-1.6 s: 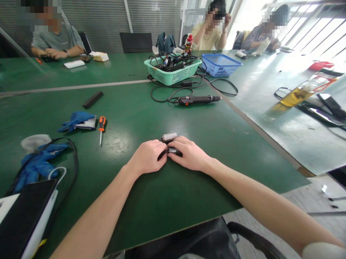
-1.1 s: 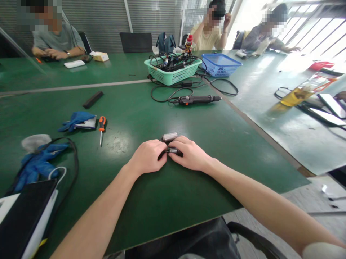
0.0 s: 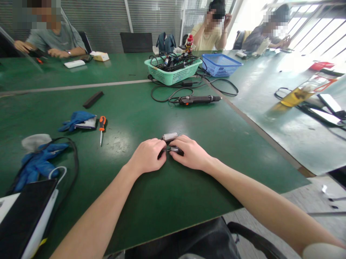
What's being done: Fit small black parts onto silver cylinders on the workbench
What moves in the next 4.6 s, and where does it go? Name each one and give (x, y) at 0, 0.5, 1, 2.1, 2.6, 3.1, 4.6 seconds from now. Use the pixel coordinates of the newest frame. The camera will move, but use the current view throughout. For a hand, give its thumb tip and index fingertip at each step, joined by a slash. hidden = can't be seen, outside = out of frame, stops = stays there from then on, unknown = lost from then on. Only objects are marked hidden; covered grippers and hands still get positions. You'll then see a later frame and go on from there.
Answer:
silver cylinder motor with black end: (176, 150) (176, 150) (176, 150) hidden (225, 125) (201, 125) hidden
right hand: (172, 153)/(170, 149) (173, 153)/(169, 149) (173, 153)/(169, 149) (220, 129)/(212, 126) (223, 129)/(219, 118) (200, 129)/(195, 121) (201, 145)/(196, 144)

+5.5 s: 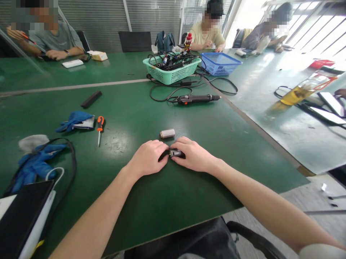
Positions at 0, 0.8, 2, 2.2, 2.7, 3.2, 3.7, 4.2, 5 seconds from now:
silver cylinder motor with black end: (176, 153) (179, 151) (181, 149) (182, 148) (180, 151) (178, 151) (176, 152) (174, 152) (173, 155)
plain silver cylinder motor: (168, 133) (168, 133) (168, 133) (168, 133) (168, 133) (168, 133) (168, 133) (154, 99) (159, 132)
right hand: (174, 158)/(170, 152) (178, 156)/(176, 150) (179, 153)/(177, 147) (179, 153)/(177, 147) (178, 154)/(175, 149) (177, 155)/(173, 151) (176, 157)/(170, 151) (158, 103)/(155, 100) (159, 136)/(157, 131)

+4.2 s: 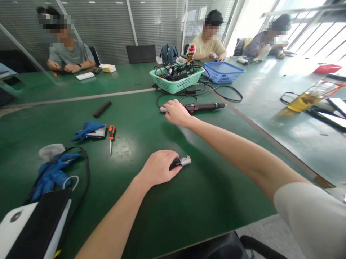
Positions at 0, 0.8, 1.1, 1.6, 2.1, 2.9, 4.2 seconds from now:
silver cylinder motor with black end: (185, 161) (185, 164) (189, 167) (188, 164) (189, 162) stops
plain silver cylinder motor: (164, 109) (171, 142) (179, 152) (190, 147) (190, 147) (190, 147) (185, 150)
small black plastic part: (175, 163) (177, 168) (180, 170) (177, 167) stops
left hand: (179, 166)/(177, 162) (182, 170)/(182, 164) (186, 173)/(186, 166) (183, 169)/(181, 164) (182, 166)/(181, 163) stops
right hand: (168, 113)/(165, 110) (170, 145)/(168, 140) (178, 153)/(172, 148) (191, 159)/(186, 155) (191, 167)/(184, 161) (186, 165)/(180, 154) (185, 163)/(179, 147)

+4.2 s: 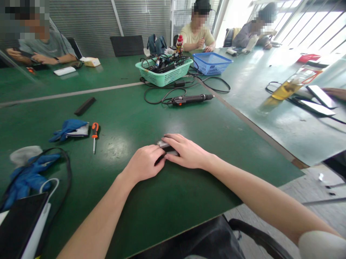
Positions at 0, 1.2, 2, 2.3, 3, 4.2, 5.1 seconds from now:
silver cylinder motor with black end: (172, 153) (172, 159) (174, 160) (173, 160) (174, 158) (171, 160) (232, 126)
right hand: (167, 157)/(161, 140) (169, 164)/(170, 159) (169, 165)/(170, 159) (170, 164)/(170, 159) (172, 163)/(171, 158) (173, 163)/(167, 159) (227, 127)/(224, 125)

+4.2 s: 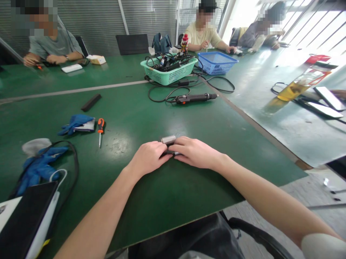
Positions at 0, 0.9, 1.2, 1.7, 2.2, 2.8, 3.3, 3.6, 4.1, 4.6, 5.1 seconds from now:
silver cylinder motor with black end: (176, 153) (236, 124) (236, 125) (236, 120) stops
plain silver cylinder motor: (169, 140) (169, 140) (169, 140) (169, 140) (170, 142) (172, 144) stops
left hand: (170, 155)/(165, 154) (168, 156)/(163, 156) (167, 156)/(163, 156) (168, 155)/(164, 155) (167, 152)/(163, 154) (163, 149)/(163, 144) (163, 148)/(162, 149) stops
right hand: (176, 157)/(171, 153) (230, 125)/(228, 123) (231, 126)/(228, 122) (187, 141)/(176, 128) (173, 145)/(166, 140) (176, 149)/(167, 138) (171, 149)/(164, 143) stops

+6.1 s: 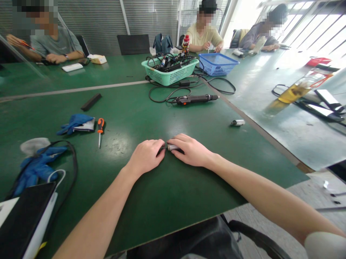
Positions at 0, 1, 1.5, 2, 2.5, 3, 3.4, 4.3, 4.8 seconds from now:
silver cylinder motor with black end: (238, 122) (238, 122) (238, 122) hidden hidden hidden (166, 143) (174, 148) (176, 149)
plain silver cylinder motor: (173, 147) (171, 148) hidden hidden hidden hidden (167, 137) (171, 136) (171, 137)
left hand: (163, 150)/(163, 149) (166, 150)/(162, 152) (169, 152)/(161, 154) (167, 150)/(161, 153) (165, 151)/(161, 153) (159, 148)/(157, 151) (158, 149)/(156, 151) (158, 149)/(171, 136) (157, 147)/(167, 135)
right hand: (174, 151)/(166, 145) (174, 151)/(165, 147) (186, 138)/(176, 136) (228, 117)/(221, 114) (198, 131)/(191, 129) (163, 140)/(157, 135) (176, 146)/(168, 140) (175, 152)/(170, 150) (175, 156)/(169, 150)

